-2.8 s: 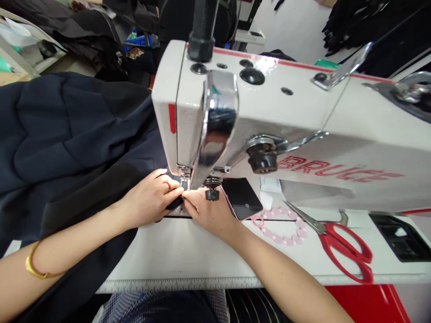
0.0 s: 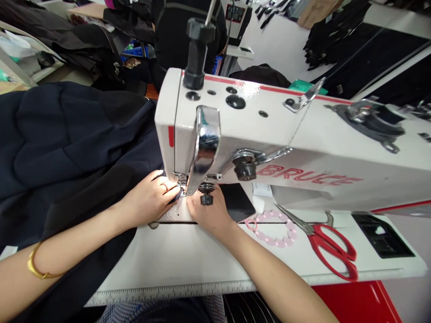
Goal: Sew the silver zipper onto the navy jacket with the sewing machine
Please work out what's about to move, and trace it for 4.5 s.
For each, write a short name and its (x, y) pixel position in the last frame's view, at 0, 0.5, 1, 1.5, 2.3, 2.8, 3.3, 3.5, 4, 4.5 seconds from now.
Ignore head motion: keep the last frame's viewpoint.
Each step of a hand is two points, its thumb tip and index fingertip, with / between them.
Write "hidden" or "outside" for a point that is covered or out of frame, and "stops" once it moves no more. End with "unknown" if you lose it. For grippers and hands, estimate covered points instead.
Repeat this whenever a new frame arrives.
navy jacket with silver zipper: (74, 161) (59, 162) (39, 169) (40, 171) (7, 218) outside outside outside outside outside
red-handled scissors: (323, 240) (323, 240) (323, 240) (323, 240) (339, 249) (301, 222) (333, 270) (257, 294) (164, 310) (221, 294)
left hand: (178, 197)/(176, 194) (177, 198)/(177, 194) (176, 198)/(178, 191) (176, 200)/(171, 200) (122, 291)/(128, 268) unknown
right hand: (192, 199)/(190, 205) (191, 196)/(190, 200) (198, 187)/(191, 193) (197, 184)/(191, 191) (314, 238)/(296, 226) (327, 249)/(331, 240) (342, 317)/(346, 292) outside outside outside/(215, 322)

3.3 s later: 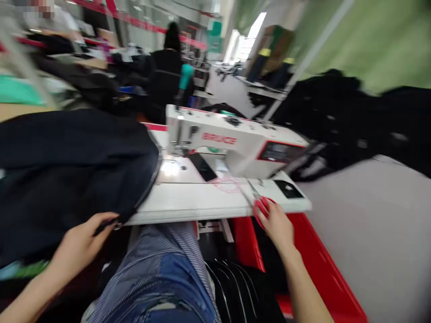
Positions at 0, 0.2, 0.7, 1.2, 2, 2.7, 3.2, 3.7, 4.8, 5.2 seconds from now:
navy jacket with silver zipper: (78, 174) (76, 176) (76, 175) (80, 179) (76, 188) outside (76, 194) (86, 187) (83, 175) (62, 174)
red-handled scissors: (260, 202) (221, 220) (166, 228) (201, 220) (254, 190) (254, 190) (254, 190) hidden hidden hidden
right hand: (255, 208)/(259, 201) (217, 223)/(220, 221) (160, 234)/(162, 224) (192, 221)/(196, 217) (213, 196)/(207, 186) (131, 222)/(124, 218) (138, 176)/(138, 158) (134, 192)/(128, 182) (143, 174)/(129, 175) (42, 216)/(3, 221)

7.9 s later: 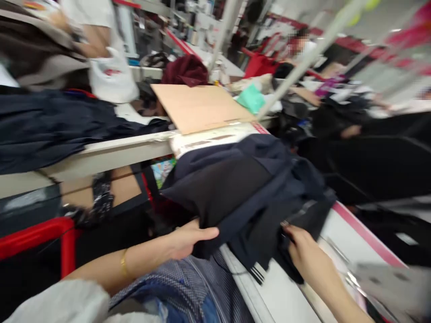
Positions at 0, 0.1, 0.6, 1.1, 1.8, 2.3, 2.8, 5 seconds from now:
navy jacket with silver zipper: (246, 197) (234, 197) (231, 199) (236, 198) (245, 217) (245, 220) (246, 215) hidden
left hand: (220, 232)/(223, 223) (221, 250)/(220, 233) (223, 237)/(223, 268) (227, 258)/(229, 264) (250, 290)/(246, 284) (233, 288)/(235, 285) (225, 277)/(224, 269) unknown
right hand: (296, 245)/(282, 232) (297, 244)/(281, 229) (293, 224)/(287, 219) (287, 225)/(283, 223) outside/(231, 322) outside/(225, 313) (233, 315)/(230, 313) unknown

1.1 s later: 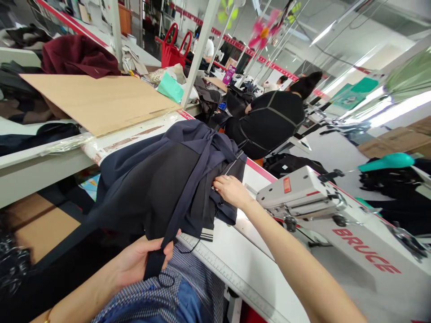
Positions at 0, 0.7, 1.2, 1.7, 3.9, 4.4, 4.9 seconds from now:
navy jacket with silver zipper: (172, 184) (172, 197) (176, 200) (178, 195) hidden hidden (180, 195)
left hand: (168, 240)/(173, 244) (184, 254)/(186, 251) (172, 262)/(178, 258) (167, 257)/(171, 250) unknown
right hand: (216, 188)/(215, 188) (181, 291)/(174, 290) (184, 287)/(174, 286) (178, 282)/(178, 282) unknown

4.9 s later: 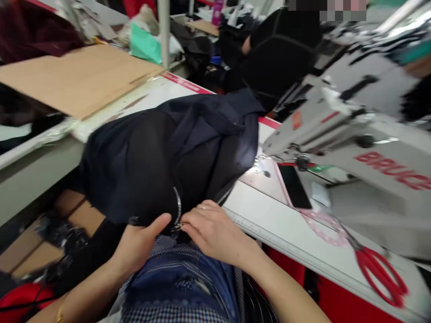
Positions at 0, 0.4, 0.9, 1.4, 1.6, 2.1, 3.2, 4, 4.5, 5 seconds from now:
navy jacket with silver zipper: (172, 157) (170, 157) (169, 157) (170, 157) (173, 154) (175, 158) (166, 171) (205, 151) (203, 148) (188, 129)
left hand: (160, 215)/(160, 199) (164, 214)/(165, 201) (168, 217)/(169, 212) (168, 223)/(170, 221) (176, 221)/(181, 221) (166, 239)/(164, 225) (142, 216)/(141, 217) (250, 59)/(242, 57) (267, 103)/(264, 99) (280, 73)/(276, 69)
right hand: (180, 225)/(182, 227) (178, 225)/(180, 229) (180, 225)/(183, 232) (180, 226)/(185, 233) (184, 227)/(188, 237) (184, 230)/(186, 236) (222, 143)/(216, 146) (221, 158)/(217, 156) (222, 157)/(217, 155) (219, 159)/(216, 156)

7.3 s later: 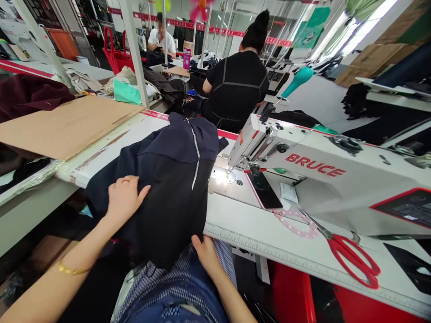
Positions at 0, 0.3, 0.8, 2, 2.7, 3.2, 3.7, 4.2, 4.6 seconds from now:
navy jacket with silver zipper: (165, 184) (167, 191) (174, 198) (170, 195) (177, 210) (191, 210) (186, 211) stops
left hand: (145, 184)/(136, 179) (124, 170)/(116, 170) (126, 188)/(117, 185) (121, 224)/(122, 227) (154, 191)/(157, 181) (162, 243)/(169, 232) (187, 227)/(185, 200) (170, 210)/(177, 190) (176, 199)/(179, 192)
right hand: (192, 236)/(192, 226) (212, 241)/(204, 234) (244, 258)/(241, 254) (216, 247)/(214, 232) (218, 217)/(213, 206) (241, 265)/(234, 250) (188, 204)/(190, 187) (197, 226)/(197, 206) (188, 195)/(185, 187)

